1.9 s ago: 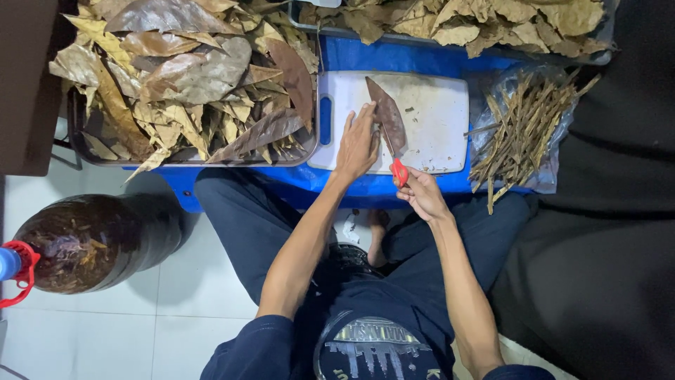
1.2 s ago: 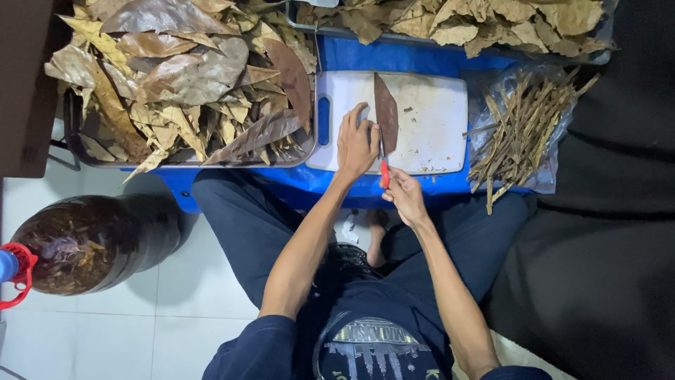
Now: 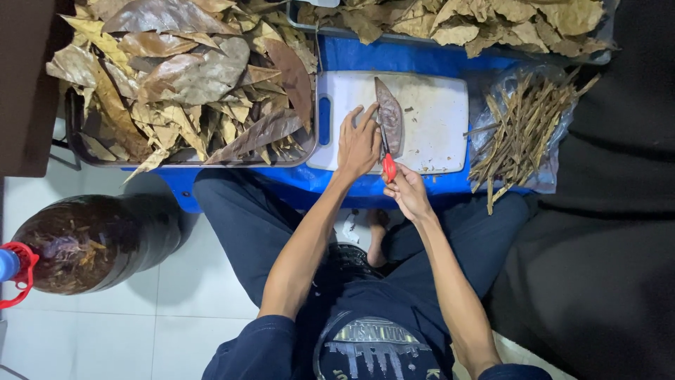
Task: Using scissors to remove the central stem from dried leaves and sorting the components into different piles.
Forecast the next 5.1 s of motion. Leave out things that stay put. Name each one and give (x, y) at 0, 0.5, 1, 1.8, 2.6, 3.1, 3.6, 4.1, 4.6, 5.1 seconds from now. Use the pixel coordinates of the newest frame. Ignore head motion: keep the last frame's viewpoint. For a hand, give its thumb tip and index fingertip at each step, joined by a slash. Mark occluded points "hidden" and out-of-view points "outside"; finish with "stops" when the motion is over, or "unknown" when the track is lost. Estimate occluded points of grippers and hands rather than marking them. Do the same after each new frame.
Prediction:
red-handled scissors: (387, 158) (388, 157) (388, 152) (387, 149) (387, 140) (388, 141) (387, 140) (387, 138) stops
right hand: (392, 166)/(382, 165) (392, 167)/(383, 166) (392, 160)/(382, 160) (392, 159)/(383, 161) (392, 150)/(384, 154) (394, 153)/(389, 156) (392, 151)/(387, 155) (391, 148)/(390, 156) (391, 144)/(385, 151) (387, 146)/(380, 151)

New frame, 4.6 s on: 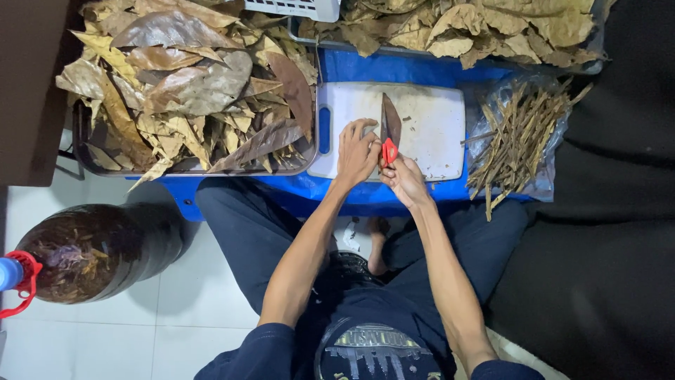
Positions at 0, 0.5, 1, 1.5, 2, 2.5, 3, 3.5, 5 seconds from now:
right hand: (391, 151)/(385, 159) (386, 154)/(380, 159) (386, 155)/(377, 158) (386, 151)/(379, 151) (388, 150)/(378, 150) (387, 148)/(378, 151) (386, 144)/(377, 145) (387, 140)/(380, 141) (384, 144)/(386, 141)

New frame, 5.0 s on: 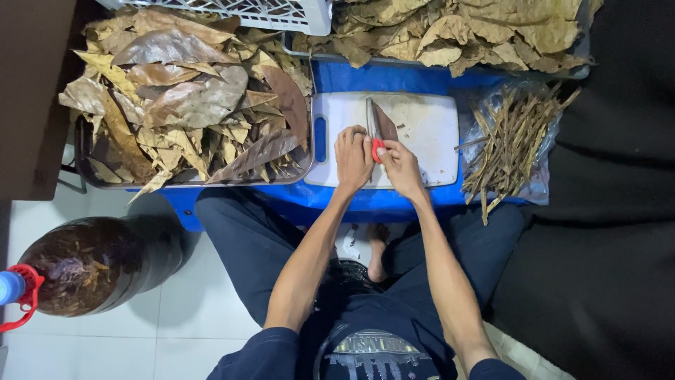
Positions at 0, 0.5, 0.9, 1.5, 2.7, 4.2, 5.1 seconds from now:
red-handled scissors: (376, 139) (407, 134) (408, 136) (412, 143) stops
dark brown dried leaf half: (386, 128) (386, 139) (386, 139) (380, 136) (212, 85) (176, 80) (176, 80)
thin leaf stem: hidden (374, 121) (370, 122) (366, 114) (360, 133) hidden hidden
left hand: (369, 137)/(368, 146) (366, 144)/(371, 141) (370, 145)/(374, 134) (369, 148)/(366, 126) (193, 69)/(125, 62) (360, 179)/(359, 155) (326, 68)/(328, 44)
right hand: (380, 150)/(382, 147) (404, 151)/(414, 141) (407, 153)/(419, 141) (377, 159)/(386, 145) (231, 137)/(229, 99) (508, 154)/(505, 147) (362, 28)/(362, 7)

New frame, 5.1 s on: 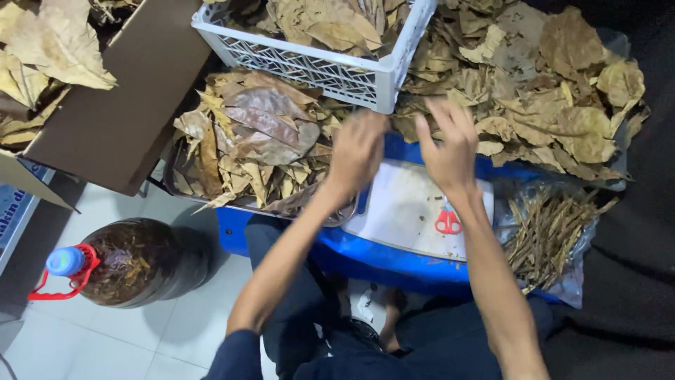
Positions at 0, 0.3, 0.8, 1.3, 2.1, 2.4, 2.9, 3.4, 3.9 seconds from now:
red-handled scissors: (448, 217) (448, 217) (448, 217) (448, 217) (448, 217) (447, 207) (445, 209) (430, 251) (423, 248)
tan oval dried leaf: hidden (367, 16) (366, 18) (388, 11) (389, 204) (387, 205) (383, 203) stops
left hand: (381, 135)/(388, 118) (371, 50)/(366, 32) (371, 51)/(361, 50) (367, 49)/(345, 13) (406, 221)/(423, 210) (405, 236)/(413, 209) (417, 217)/(417, 213) (414, 219)/(416, 214) (413, 225)/(418, 217)
right hand: (419, 112)/(423, 97) (383, 39)/(383, 26) (394, 41)/(387, 46) (429, 18)/(430, 6) (434, 222)/(427, 212) (437, 225)/(441, 216) (441, 225)/(447, 223) (427, 261)/(422, 254) (420, 257)/(416, 248)

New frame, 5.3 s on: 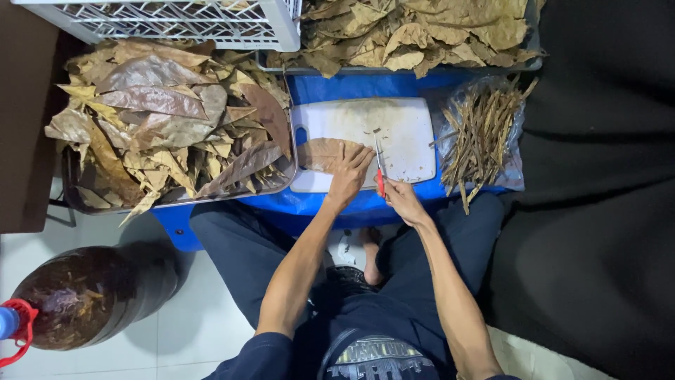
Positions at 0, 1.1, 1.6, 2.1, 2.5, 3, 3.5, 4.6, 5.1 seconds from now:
red-handled scissors: (380, 172) (381, 170) (381, 170) (394, 162) (403, 150) (409, 136) (409, 136) (407, 146) (398, 155)
tan oval dried leaf: (332, 155) (332, 156) (332, 155) (332, 153) (332, 150) (337, 139) (342, 134) (351, 126) (344, 123)
left hand: (368, 162)/(376, 151) (367, 162)/(375, 152) (367, 161)/(374, 152) (371, 164)/(372, 157) (358, 159)/(346, 142) (355, 171)/(356, 152) (356, 167)/(354, 143) (358, 171)/(357, 143) (357, 162)/(355, 159)
right hand: (383, 182)/(372, 186) (384, 180)/(373, 178) (385, 180)/(375, 175) (388, 178)/(398, 166) (398, 165)/(409, 164) (375, 149)/(377, 138) (378, 148)/(384, 147) (403, 159)/(411, 157) (396, 169)/(401, 164)

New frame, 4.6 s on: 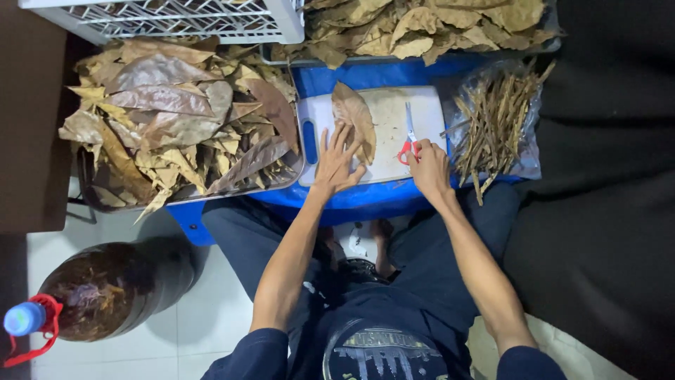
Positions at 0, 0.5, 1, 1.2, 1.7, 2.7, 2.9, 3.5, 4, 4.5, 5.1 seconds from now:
red-handled scissors: (410, 140) (401, 150) (374, 182) (371, 181) (369, 182) (372, 181) (370, 180) (363, 170) (365, 171) (362, 173) (355, 167)
left hand: (362, 167)/(361, 139) (362, 158)/(360, 154) (360, 156)/(358, 155) (359, 155)/(357, 154) (360, 156)/(357, 154) (357, 154)/(354, 152) (359, 155)/(357, 152) (358, 155)/(357, 153) (357, 155)/(355, 153) (356, 148)/(352, 135) (352, 147)/(349, 121)
right hand: (409, 154)/(417, 150) (401, 163)/(407, 158) (385, 191)/(377, 197) (381, 188)/(374, 195) (380, 188)/(374, 196) (383, 191)/(375, 185) (380, 188)/(371, 185) (377, 179)/(371, 190) (377, 182)/(370, 188) (375, 183)/(365, 184) (369, 176)/(359, 180)

